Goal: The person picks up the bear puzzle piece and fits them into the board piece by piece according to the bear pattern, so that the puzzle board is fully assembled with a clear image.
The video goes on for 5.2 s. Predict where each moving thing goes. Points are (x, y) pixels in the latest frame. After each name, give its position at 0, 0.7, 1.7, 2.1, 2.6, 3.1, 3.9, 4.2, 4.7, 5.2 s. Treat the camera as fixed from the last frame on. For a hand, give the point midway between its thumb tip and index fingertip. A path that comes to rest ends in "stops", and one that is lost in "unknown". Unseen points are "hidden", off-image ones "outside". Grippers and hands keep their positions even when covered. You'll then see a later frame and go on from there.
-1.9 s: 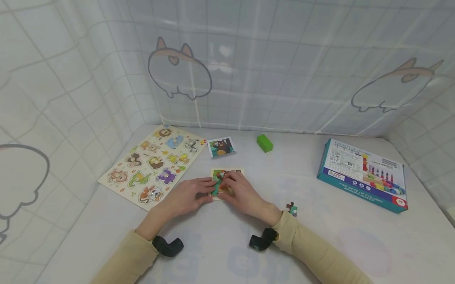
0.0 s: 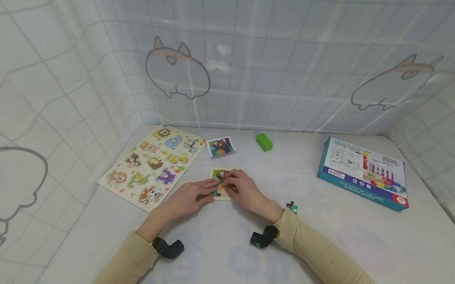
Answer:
orange bear belly puzzle piece: hidden hidden (270, 211) (269, 211) (268, 209) (267, 208) (266, 204) (266, 201) (266, 199) (257, 194)
right hand: (217, 189) (217, 189) (262, 199) (264, 207) (266, 213) (265, 212) (264, 208) (265, 205) (265, 202) (257, 197)

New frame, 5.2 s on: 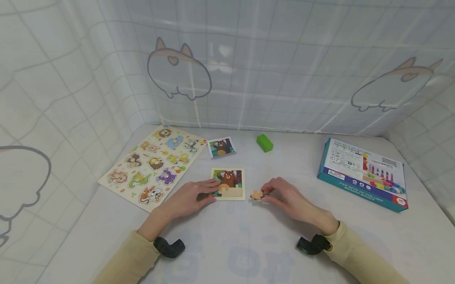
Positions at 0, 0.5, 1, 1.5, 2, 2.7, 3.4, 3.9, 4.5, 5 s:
orange bear belly puzzle piece: (257, 195) (240, 189) (227, 188) stops
right hand: (257, 198) (239, 191) (226, 190) (224, 192) (224, 194) (223, 195) (223, 195) (224, 194) (224, 194) (228, 193)

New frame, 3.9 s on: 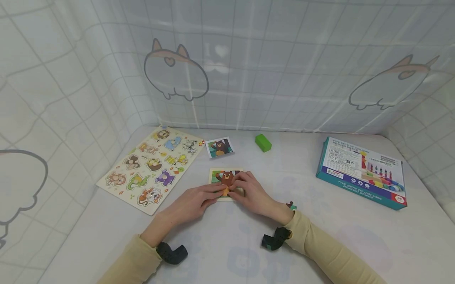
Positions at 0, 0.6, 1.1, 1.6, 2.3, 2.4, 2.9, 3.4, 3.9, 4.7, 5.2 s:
teal and brown corner puzzle piece: (291, 206) (291, 206) (291, 206) (291, 206) (291, 206) (290, 208) (287, 197) (287, 195) (287, 194) (273, 190) (249, 188)
right hand: (223, 195) (222, 194) (226, 194) (259, 199) (282, 211) (284, 212) (281, 201) (283, 199) (284, 199) (272, 194) (246, 192)

